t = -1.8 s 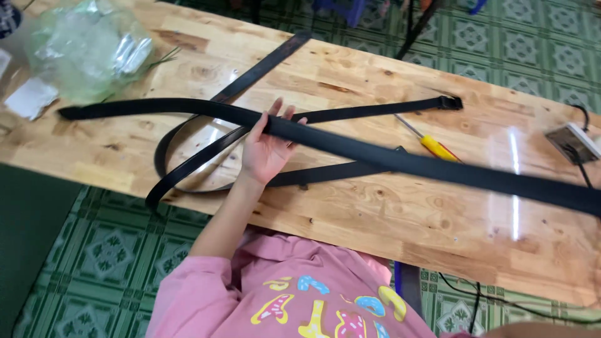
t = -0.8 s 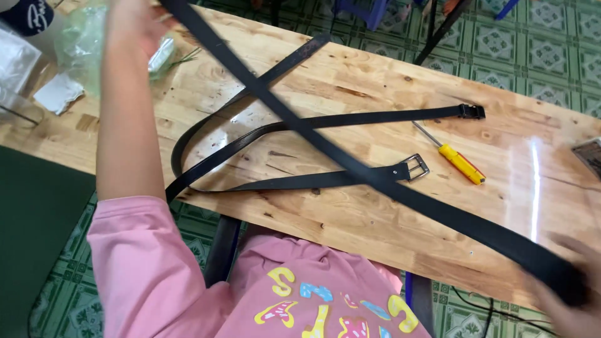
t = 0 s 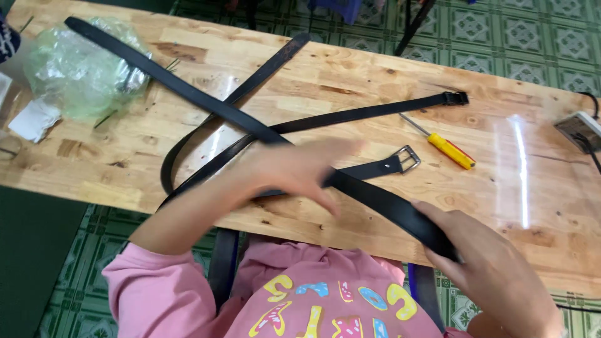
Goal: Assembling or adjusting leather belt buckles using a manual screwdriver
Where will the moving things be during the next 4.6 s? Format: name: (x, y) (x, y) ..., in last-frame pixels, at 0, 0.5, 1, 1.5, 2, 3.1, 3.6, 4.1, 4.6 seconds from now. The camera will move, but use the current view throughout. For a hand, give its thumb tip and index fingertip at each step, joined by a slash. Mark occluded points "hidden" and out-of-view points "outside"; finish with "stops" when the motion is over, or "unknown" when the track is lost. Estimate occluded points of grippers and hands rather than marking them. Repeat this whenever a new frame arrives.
black belt with gold buckle: (272, 138) (320, 136) (274, 127) (279, 130) (293, 126) outside (323, 23) (317, 35) (333, 22)
left hand: (335, 217)/(359, 146) (415, 195)/(424, 162) (298, 145)/(297, 131) (291, 163)/(294, 149) (326, 167)/(325, 144) (336, 26)/(334, 13) (321, 61)/(323, 53) (318, 82)/(312, 80) (335, 90)/(342, 72)
right hand: (427, 248)/(415, 205) (411, 195)/(432, 176) (362, 176)/(363, 151) (362, 157)/(364, 136) (382, 139)/(389, 127) outside (519, 86)/(533, 85) (517, 114)/(515, 105) (504, 106)/(519, 94)

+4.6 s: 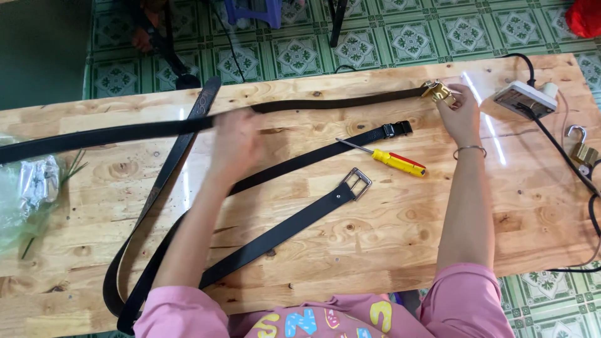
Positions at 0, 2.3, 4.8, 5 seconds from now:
black belt with gold buckle: (202, 123) (210, 153) stops
left hand: (261, 140)/(262, 120) (326, 151)/(371, 155) unknown
right hand: (440, 102)/(451, 87) (409, 148)/(390, 146) (399, 158)/(395, 161) (409, 165)/(406, 165)

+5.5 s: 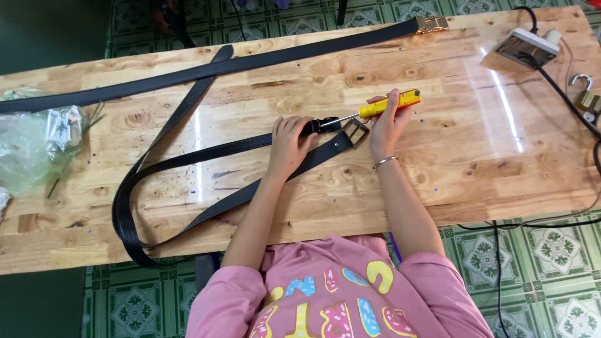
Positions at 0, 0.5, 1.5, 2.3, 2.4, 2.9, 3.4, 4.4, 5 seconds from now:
yellow and red screwdriver: (372, 110) (367, 108) (366, 108) (366, 109) (366, 108) (366, 109) (366, 108) (341, 136) (342, 135)
left hand: (317, 133)/(313, 119) (319, 134)/(312, 121) (319, 134)/(318, 123) (319, 133)/(317, 124) (319, 133)/(317, 125) (317, 133)/(312, 128) (318, 138)/(305, 123) (307, 142)/(307, 120) (312, 140)/(310, 122)
right hand: (398, 91)/(392, 96) (378, 90)/(376, 98) (381, 90)/(377, 97) (378, 90)/(374, 99) (379, 90)/(375, 99) (379, 90)/(376, 98) (380, 90)/(376, 98) (335, 135)/(348, 123) (337, 133)/(349, 124)

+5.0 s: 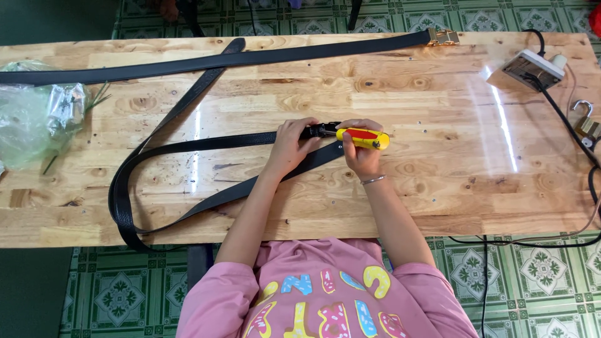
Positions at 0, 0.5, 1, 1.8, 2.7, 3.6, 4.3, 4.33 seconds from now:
small black buckle: (326, 130) (332, 129) (334, 129) (342, 128) stops
yellow and red screwdriver: (349, 135) (360, 128) (362, 127) (369, 122) (398, 103) stops
right hand: (344, 133)/(357, 126) (357, 124)/(370, 118) (368, 121)/(379, 113) (379, 113)/(388, 108) (388, 121)/(391, 99) (329, 136)/(331, 114) (342, 133)/(334, 115) (342, 133)/(335, 114)

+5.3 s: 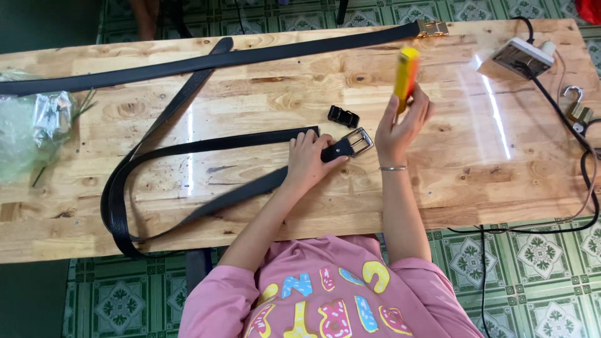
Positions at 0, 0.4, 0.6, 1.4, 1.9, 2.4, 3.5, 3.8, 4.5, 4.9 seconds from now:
yellow and red screwdriver: (403, 92) (369, 121) (368, 120) (362, 126) (357, 123) (359, 134) (349, 115) (350, 122) stops
left hand: (347, 160)/(329, 145) (347, 163)/(331, 147) (346, 164)/(331, 147) (345, 163)/(330, 148) (344, 163)/(330, 146) (340, 164)/(327, 147) (352, 231)/(356, 204) outside (405, 292)/(422, 305) (455, 290)/(458, 278)
right hand: (392, 98)/(409, 83) (374, 121)/(385, 98) (374, 122)/(382, 97) (370, 126)/(367, 99) (347, 96)/(377, 78) (372, 98)/(394, 106) (336, 80)/(353, 72) (334, 95)/(339, 89) (345, 96)/(347, 93) (343, 101)/(347, 100)

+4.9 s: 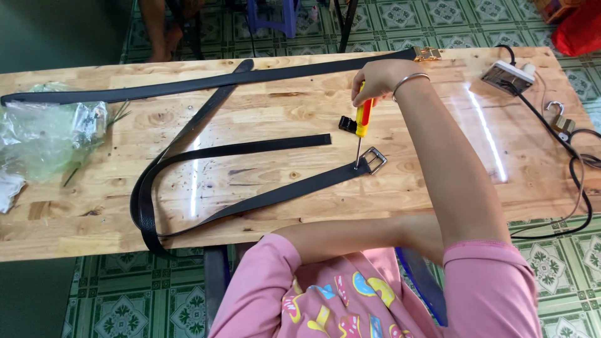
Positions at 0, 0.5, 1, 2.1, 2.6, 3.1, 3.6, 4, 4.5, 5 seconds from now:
black belt with silver buckle: (169, 235) (169, 235) (169, 235) (176, 225) (175, 225) (176, 225) (173, 229) stops
yellow and red screwdriver: (362, 125) (365, 134) (366, 138) (369, 124) (368, 124) (370, 115) (362, 124) (370, 127) (364, 122) (362, 122)
left hand: (462, 272)/(463, 262) (447, 299)/(470, 289) (506, 313)/(487, 303) (357, 159)/(348, 144) (365, 159)/(350, 141) (368, 157)/(353, 137) (365, 162)/(348, 143) (361, 165)/(348, 142) (352, 146)/(355, 138) (352, 144)/(352, 141)
right hand: (354, 106)/(357, 105) (355, 117)/(365, 117) (365, 127)/(366, 120) (365, 122)/(370, 105) (351, 124)/(379, 112) (359, 117)/(377, 101) (348, 127)/(373, 112) (350, 124)/(365, 115) (368, 124)/(356, 113) (346, 129)/(365, 122)

